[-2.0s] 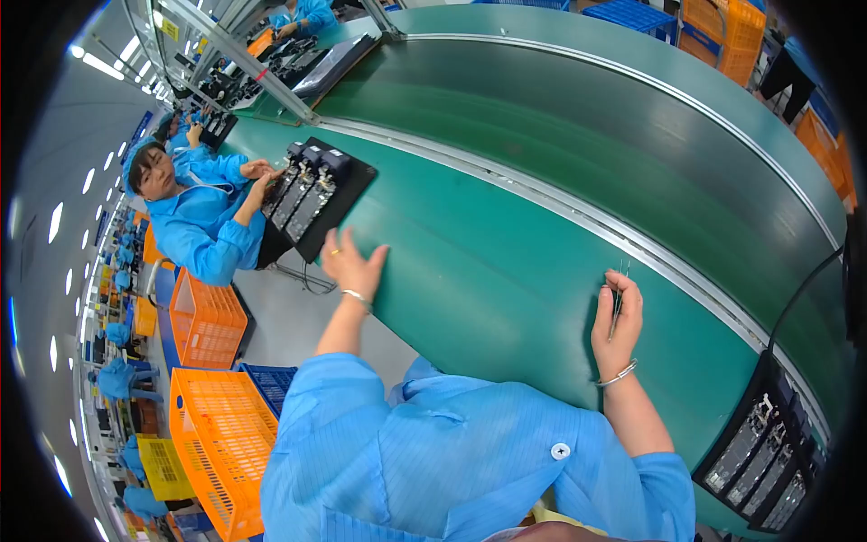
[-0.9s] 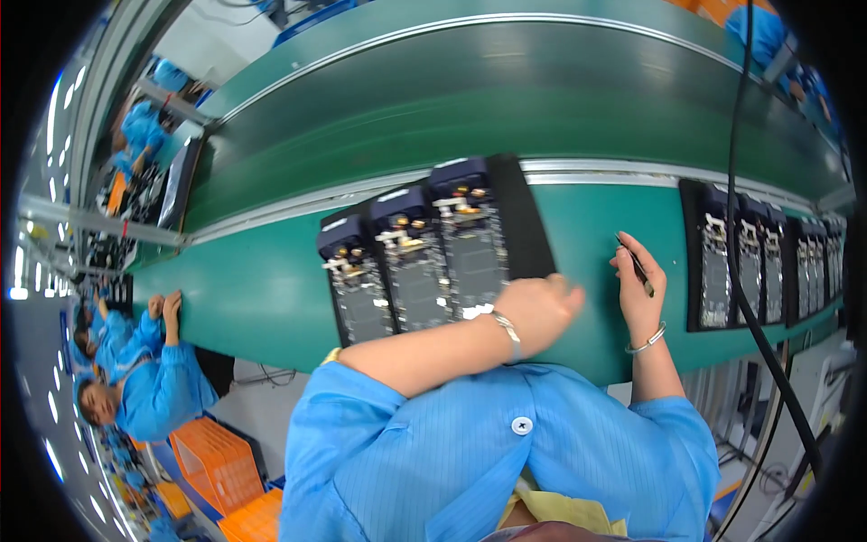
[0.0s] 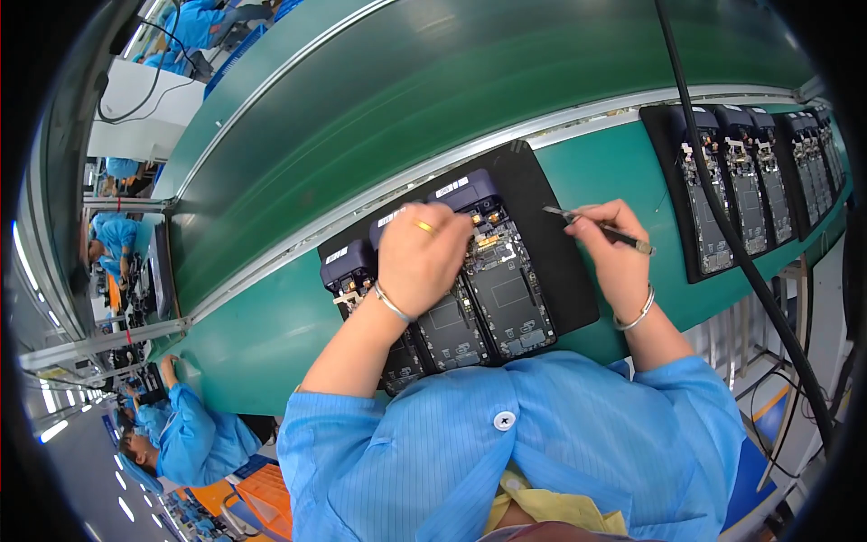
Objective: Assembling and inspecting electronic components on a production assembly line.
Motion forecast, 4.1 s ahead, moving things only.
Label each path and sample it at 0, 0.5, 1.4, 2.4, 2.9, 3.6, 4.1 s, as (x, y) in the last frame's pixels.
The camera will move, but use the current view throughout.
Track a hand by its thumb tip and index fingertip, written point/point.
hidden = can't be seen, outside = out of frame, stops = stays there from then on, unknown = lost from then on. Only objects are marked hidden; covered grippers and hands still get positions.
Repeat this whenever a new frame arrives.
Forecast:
black tweezers: (603, 230) (554, 251) stops
left hand: (460, 234)/(468, 218) (478, 264)/(489, 242) (477, 262)/(493, 241) stops
right hand: (575, 223)/(580, 216) (525, 246)/(534, 245) stops

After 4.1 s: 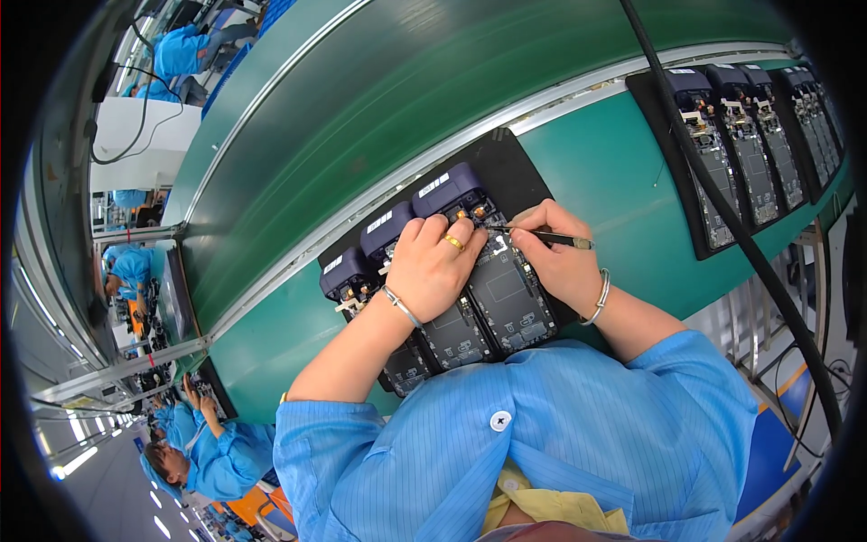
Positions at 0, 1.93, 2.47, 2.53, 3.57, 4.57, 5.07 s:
black tweezers: (546, 236) (543, 267) (491, 272) (490, 271) (486, 264) (482, 267) (476, 270)
left hand: (465, 256)/(483, 233) (428, 283)/(435, 260) (422, 287)/(427, 264) (422, 286)/(426, 263) (418, 278)/(429, 264) stops
right hand: (514, 233)/(521, 233) (512, 250)/(518, 250) (461, 270)/(468, 268) (460, 269)/(467, 268) (453, 261)/(462, 261) stops

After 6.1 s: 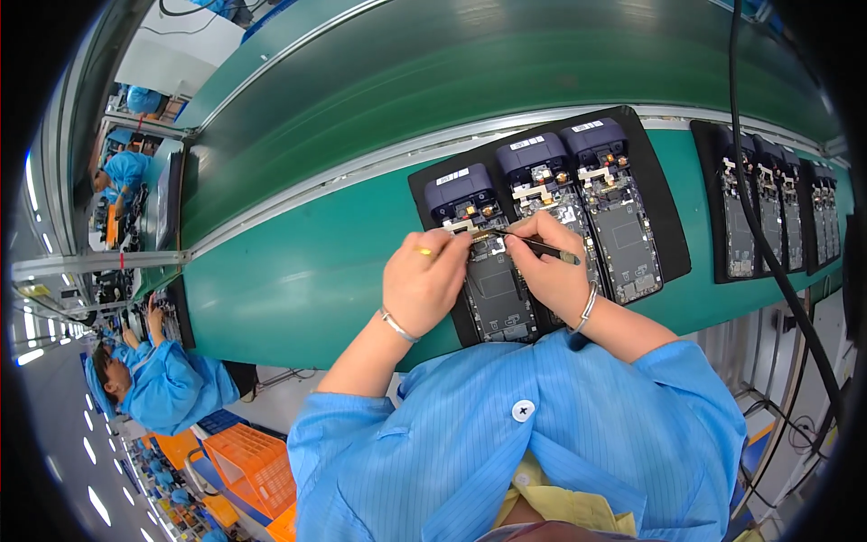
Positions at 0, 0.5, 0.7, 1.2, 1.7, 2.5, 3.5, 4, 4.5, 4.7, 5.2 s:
black tray with three electronic devices: (549, 233) (549, 233) (549, 233) (549, 233) (549, 233) (549, 233) (549, 233) (549, 233) (549, 233) (548, 226) (521, 206)
black tweezers: (535, 245) (538, 242) (540, 245) (534, 249) (538, 246) (538, 246) (534, 245) (530, 250) (698, 215) (684, 213) (656, 211)
left hand: (456, 254)/(462, 232) (469, 251)/(481, 235) (472, 252)/(482, 233) (470, 247)/(482, 230) (463, 251)/(480, 235) (459, 254)/(479, 234) (462, 249)/(479, 233) (463, 249)/(478, 234) (410, 269)/(404, 242) (436, 298)/(424, 266) (377, 233)/(398, 208)
right hand: (510, 238)/(517, 238) (514, 234)/(521, 234) (512, 237)/(522, 236) (508, 243)/(515, 240) (515, 237)/(523, 238) (511, 236)/(519, 238) (510, 237)/(519, 239) (508, 239)/(517, 242) (685, 190)/(678, 190) (686, 205)/(683, 202) (635, 220)/(637, 236)

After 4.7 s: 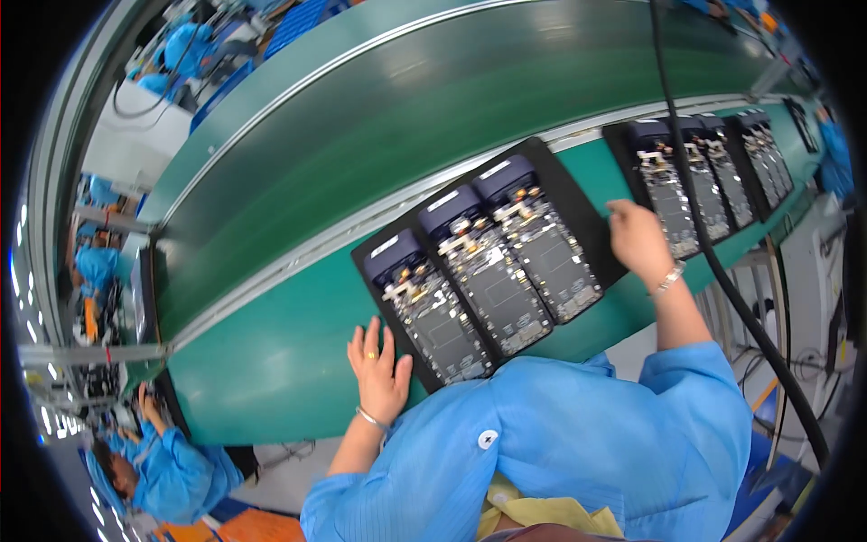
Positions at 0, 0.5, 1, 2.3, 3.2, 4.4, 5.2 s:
black tray with three electronic devices: (490, 268) (464, 257) (402, 258) (501, 186) (717, 170) (748, 153) (755, 159)
black tweezers: (607, 220) (585, 226) (479, 321) (583, 238) hidden hidden hidden
left hand: (402, 356)/(385, 330) (337, 308)/(352, 282) (386, 367)/(400, 349) (423, 299)/(399, 264) (471, 186)/(460, 160) (440, 213)/(450, 187) (459, 216)/(439, 197)
right hand: (613, 210)/(610, 208) (567, 240)/(573, 254) (459, 339)/(461, 358) (563, 261)/(566, 219) (684, 266)/(682, 255) (719, 177)/(713, 162) (464, 205)/(459, 187)

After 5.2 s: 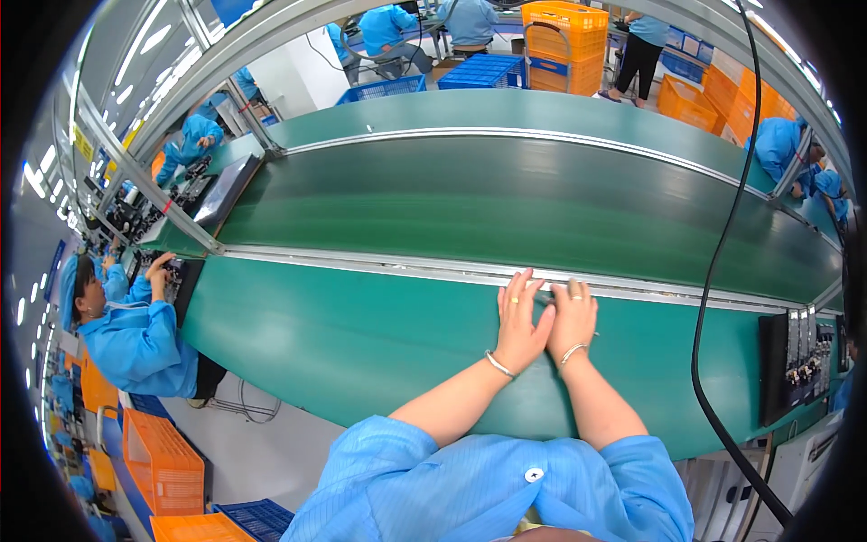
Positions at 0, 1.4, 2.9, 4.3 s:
black tweezers: hidden (548, 294) (550, 294) (590, 372)
black tray with three electronic devices: (176, 285) (176, 285) (176, 285) (275, 307)
left hand: (551, 311)/(546, 287) (553, 332)/(556, 314) unknown
right hand: (553, 305)/(557, 289) (519, 319)/(524, 300) (525, 314)/(527, 299) (574, 368)/(575, 359)

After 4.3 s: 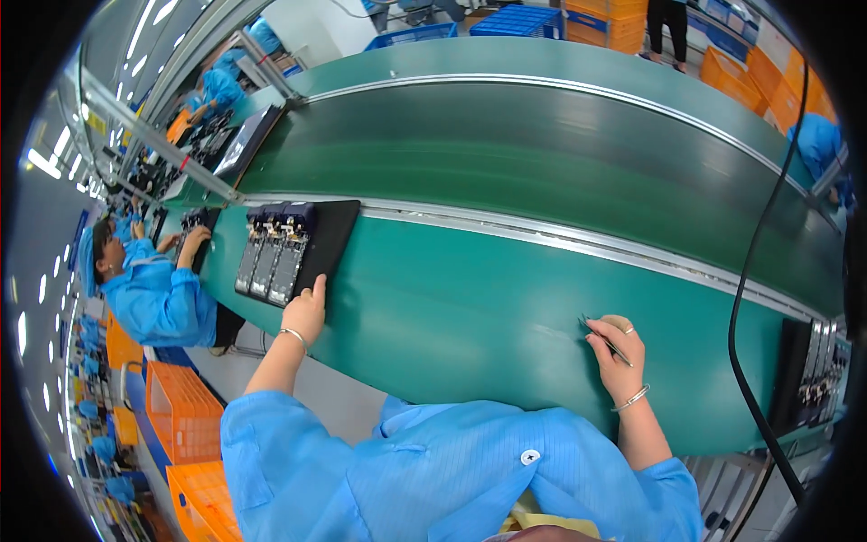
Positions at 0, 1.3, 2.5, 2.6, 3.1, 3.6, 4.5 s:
black tweezers: (607, 343) (610, 337) (609, 332) (609, 331) (601, 336) (640, 333) (582, 327)
black tray with three electronic devices: (293, 252) (595, 301) stops
left hand: (317, 307)/(321, 273) (548, 311)/(567, 302) (549, 307)/(562, 303) (550, 306)/(561, 302) (551, 309)/(562, 301) (449, 267)/(450, 238) (528, 309)/(548, 296)
right hand: (591, 337)/(593, 327) (592, 321)/(598, 323) (587, 312)/(593, 318) (588, 312)/(594, 318) (585, 318)/(590, 322) (627, 318)/(630, 323) (563, 312)/(570, 317)

